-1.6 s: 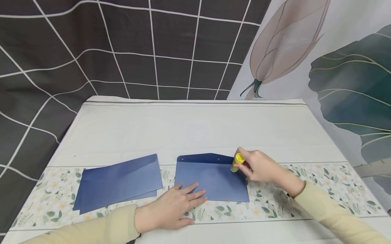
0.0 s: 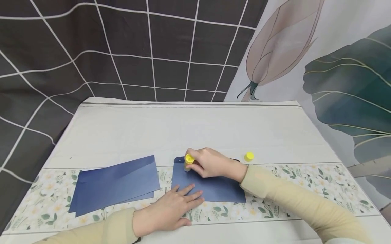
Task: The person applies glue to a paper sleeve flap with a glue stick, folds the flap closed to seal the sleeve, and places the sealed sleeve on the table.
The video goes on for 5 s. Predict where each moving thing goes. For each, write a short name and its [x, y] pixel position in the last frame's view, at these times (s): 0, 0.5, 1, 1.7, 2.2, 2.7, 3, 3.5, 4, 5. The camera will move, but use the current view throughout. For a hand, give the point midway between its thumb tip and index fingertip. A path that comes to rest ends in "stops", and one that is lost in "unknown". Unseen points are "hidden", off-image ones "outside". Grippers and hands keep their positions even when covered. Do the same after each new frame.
yellow glue stick: [189, 161] [184, 162] [204, 164] [204, 163] [237, 165] [231, 165] [211, 165] [217, 170] [205, 163] [242, 165]
right hand: [189, 165] [185, 165] [203, 167] [203, 166] [237, 168] [230, 168] [210, 170] [214, 174] [205, 168] [242, 168]

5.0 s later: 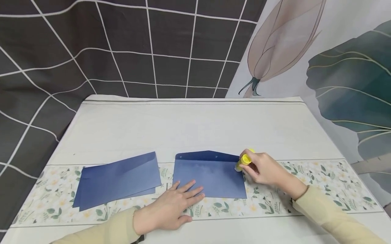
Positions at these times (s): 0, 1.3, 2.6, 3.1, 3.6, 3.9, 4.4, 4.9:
yellow glue stick: [243, 162] [178, 158] [224, 146] [237, 141] [241, 139] [240, 137] [235, 135] [217, 148]
right hand: [242, 165] [178, 163] [230, 146] [244, 142] [246, 140] [244, 138] [239, 135] [222, 148]

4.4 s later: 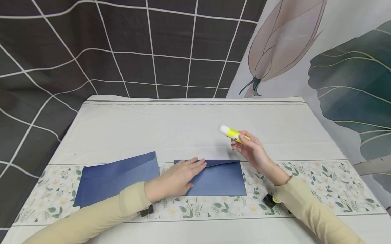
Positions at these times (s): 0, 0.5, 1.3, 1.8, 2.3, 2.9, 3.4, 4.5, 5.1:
yellow glue stick: [235, 135] [217, 148] [214, 155] [214, 156] [215, 157] [221, 157] [221, 157] [221, 156] [227, 153]
left hand: [203, 176] [208, 180] [209, 181] [210, 183] [210, 184] [194, 183] [188, 181] [216, 183] [202, 173]
right hand: [239, 135] [222, 148] [220, 155] [219, 156] [219, 156] [226, 158] [227, 157] [227, 156] [232, 154]

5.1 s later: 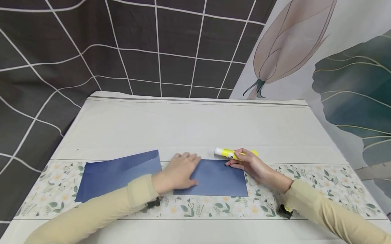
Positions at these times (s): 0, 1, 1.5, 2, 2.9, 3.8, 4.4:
yellow glue stick: [230, 154] [240, 150] [246, 157] [251, 156] [248, 153] [228, 147] [228, 145]
blue paper envelope: [211, 178] [204, 178] [161, 161] [129, 171] [124, 174] stops
left hand: [204, 173] [192, 159] [148, 145] [118, 153] [127, 148] [237, 146] [234, 142]
right hand: [235, 154] [247, 152] [256, 159] [259, 159] [254, 155] [242, 151] [243, 157]

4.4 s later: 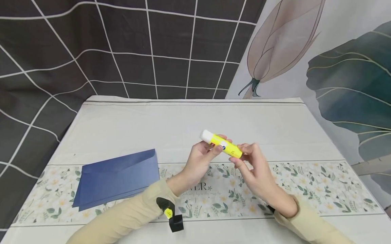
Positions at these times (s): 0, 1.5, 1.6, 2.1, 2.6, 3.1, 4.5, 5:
yellow glue stick: [222, 144] [216, 150] [215, 149] [217, 150] [212, 149] [206, 152] [205, 157] [210, 158]
yellow glue stick cap: hidden hidden hidden hidden [249, 153] [249, 154] [227, 153] [225, 156]
left hand: [228, 142] [221, 148] [220, 148] [222, 148] [217, 148] [213, 149] [215, 157] [220, 159]
right hand: [237, 156] [235, 160] [234, 159] [234, 163] [240, 150] [253, 155] [229, 155] [229, 159]

